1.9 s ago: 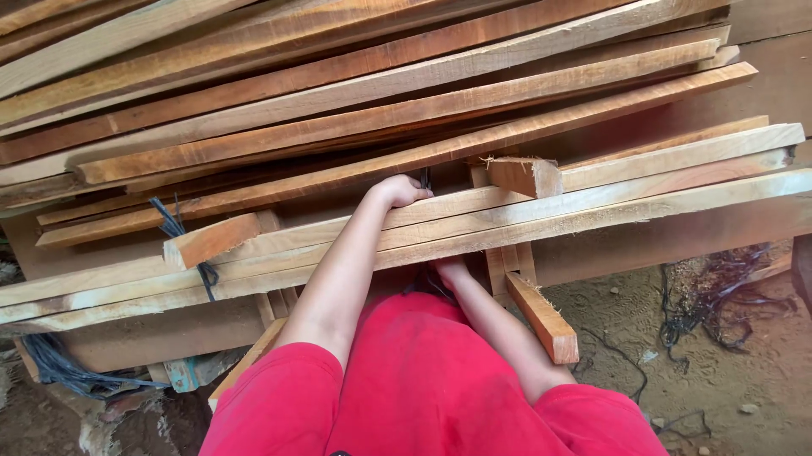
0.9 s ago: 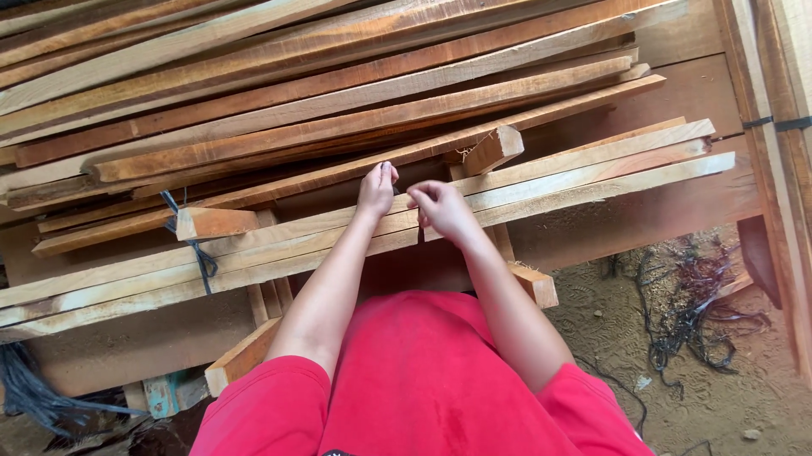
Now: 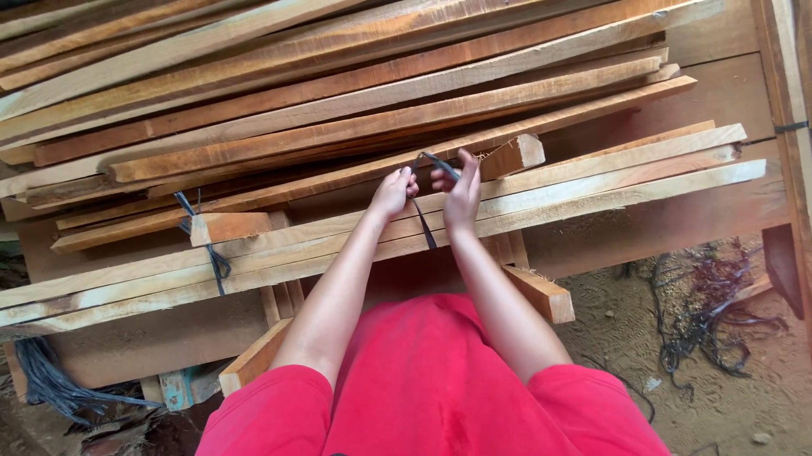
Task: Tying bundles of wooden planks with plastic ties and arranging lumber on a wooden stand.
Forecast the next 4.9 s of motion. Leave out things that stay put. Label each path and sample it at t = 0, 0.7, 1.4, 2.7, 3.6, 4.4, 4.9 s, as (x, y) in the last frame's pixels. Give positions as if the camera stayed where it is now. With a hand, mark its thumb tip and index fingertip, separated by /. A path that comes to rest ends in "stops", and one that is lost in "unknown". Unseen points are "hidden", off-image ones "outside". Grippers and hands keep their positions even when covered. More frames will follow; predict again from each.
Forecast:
black plastic tie: (416, 203) (418, 188) (412, 170) (419, 179) (425, 189) (421, 183) (417, 192)
left hand: (408, 167)/(414, 186) (391, 144)/(408, 156) (425, 176)/(427, 161) (419, 172)/(416, 180) (423, 176)/(426, 181) (417, 190)/(420, 186) (419, 183)/(417, 186)
right hand: (474, 159)/(458, 149) (420, 211)/(417, 206) (405, 193)/(410, 192) (417, 184)/(413, 189) (432, 176)/(424, 187) (428, 193)/(421, 181) (420, 197)/(414, 202)

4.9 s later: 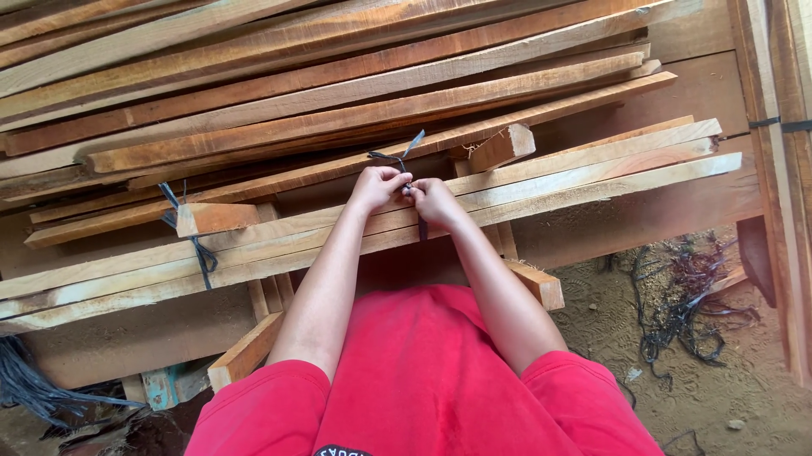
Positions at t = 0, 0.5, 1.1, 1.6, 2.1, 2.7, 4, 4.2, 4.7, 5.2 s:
left hand: (409, 179)/(407, 182) (410, 176)/(406, 178) (407, 172)/(405, 177) (406, 174)/(404, 177) (410, 168)/(411, 179) (402, 157)/(409, 173) (407, 154)/(411, 164) (404, 159)/(410, 168) (418, 172)/(416, 175) (416, 170)/(412, 178)
right hand: (410, 192)/(403, 198) (414, 196)/(407, 192) (415, 193)/(412, 186) (411, 197)/(407, 191) (409, 182)/(407, 181) (410, 203)/(410, 203) (416, 188)/(417, 193) (414, 202)/(416, 207) (414, 206)/(414, 204) (427, 182)/(423, 196)

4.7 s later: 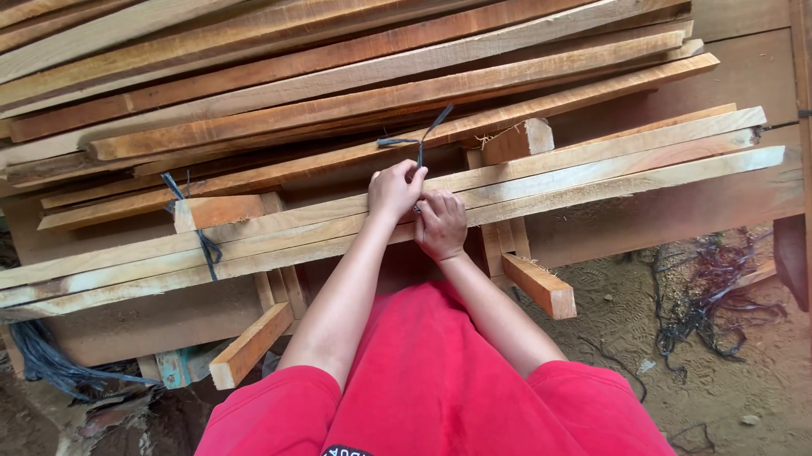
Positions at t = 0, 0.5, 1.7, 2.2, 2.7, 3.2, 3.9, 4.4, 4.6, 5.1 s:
black plastic tie: (419, 177) (423, 185) (424, 204) (417, 171) (420, 170) (413, 170) (424, 189) (420, 185) stops
left hand: (420, 171)/(418, 173) (418, 169)/(414, 177) (421, 171)/(413, 181) (421, 172)/(416, 181) (419, 171)/(416, 183) (414, 165)/(408, 177) (412, 164)/(409, 174) (416, 171)/(424, 179) (412, 171)/(423, 179) (413, 157)/(416, 163)
right hand: (415, 208)/(415, 206) (430, 183)/(425, 197) (419, 225)/(424, 208) (424, 202)/(428, 205) (426, 208)/(431, 205) (421, 199)/(430, 214) (428, 172)/(426, 190) (424, 188)/(419, 210) (419, 192)/(417, 213) (422, 181)/(414, 195)

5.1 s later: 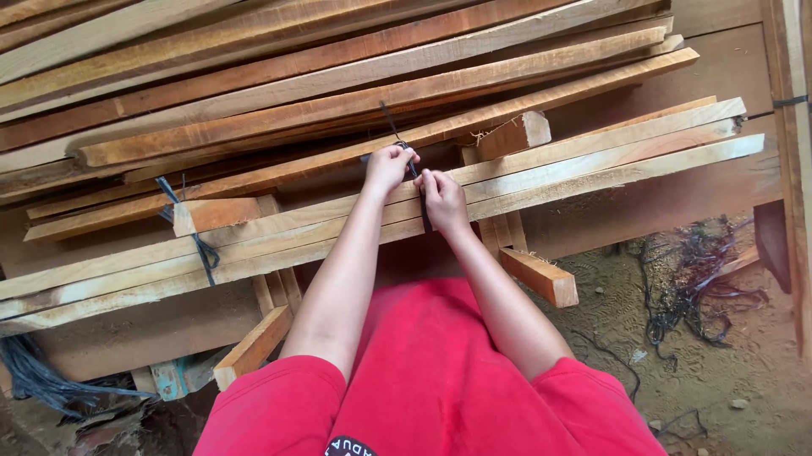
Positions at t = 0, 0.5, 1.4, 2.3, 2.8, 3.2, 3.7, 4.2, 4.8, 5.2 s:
left hand: (412, 153)/(416, 159) (413, 159)/(432, 146) (420, 181)/(418, 177) (415, 180)/(418, 176) (418, 181)/(420, 177) (419, 180)/(421, 177) (416, 173)/(417, 176) (415, 168)/(413, 170) (423, 173)/(416, 176) (420, 171)/(420, 170)
right hand: (424, 175)/(416, 189) (418, 172)/(422, 179) (419, 181)/(428, 172) (425, 181)/(416, 175) (426, 184)/(428, 186) (412, 198)/(428, 193) (425, 179)/(433, 181) (427, 200)/(431, 206) (416, 194)/(427, 198) (420, 190)/(427, 197)

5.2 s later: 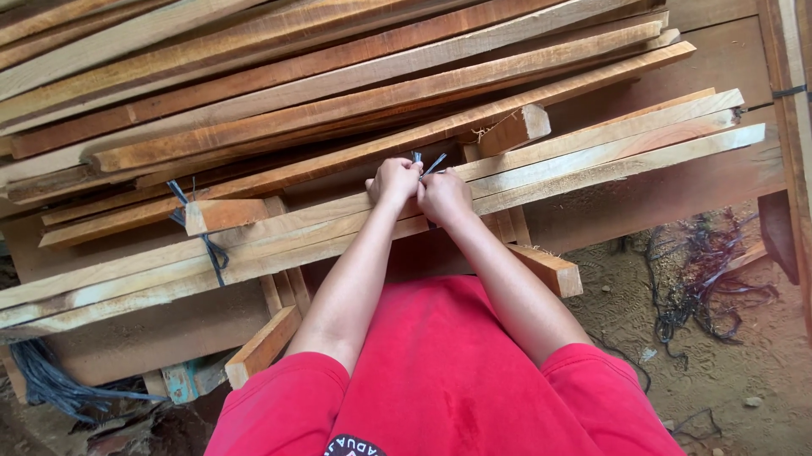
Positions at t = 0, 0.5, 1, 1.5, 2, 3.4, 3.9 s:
bundle of pale wooden planks: (402, 213) (402, 213) (398, 213) (402, 213) (401, 214) (384, 228) (378, 229)
black plastic tie: (421, 175) (421, 186) (428, 191) stops
left hand: (419, 168)/(418, 168) (408, 167)/(405, 168) (374, 204)/(357, 195) (374, 204)/(360, 193) (376, 206)/(363, 194) (343, 236)/(341, 232) (313, 236)/(329, 242)
right hand: (420, 187)/(427, 194) (419, 199)/(423, 200) (414, 179)/(433, 163) (416, 180)/(432, 176) (418, 184)/(436, 180) (375, 240)/(380, 207) (379, 242)/(385, 208)

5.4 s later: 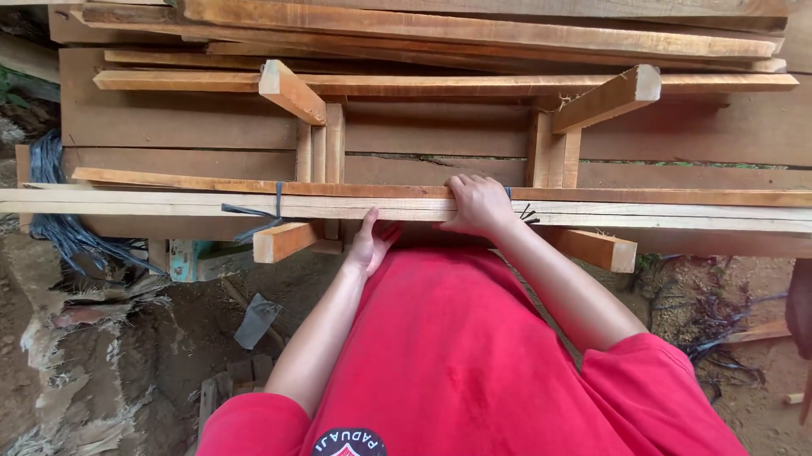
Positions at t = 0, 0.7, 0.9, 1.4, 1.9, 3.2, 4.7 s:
bundle of pale wooden planks: (416, 205) (415, 204) (414, 200) (401, 187) (404, 182) (411, 163) (396, 143)
left hand: (374, 198)/(380, 209) (375, 210)/(384, 208) (377, 207)/(383, 207) (380, 203)/(385, 196) (383, 203)/(386, 197) (356, 153)/(361, 170) (310, 145)/(327, 160)
right hand: (444, 227)/(451, 184) (424, 202)/(444, 187) (413, 184)/(437, 191) (392, 165)/(412, 170) (392, 152)/(417, 161) (438, 170)/(453, 141) (475, 136)/(491, 120)

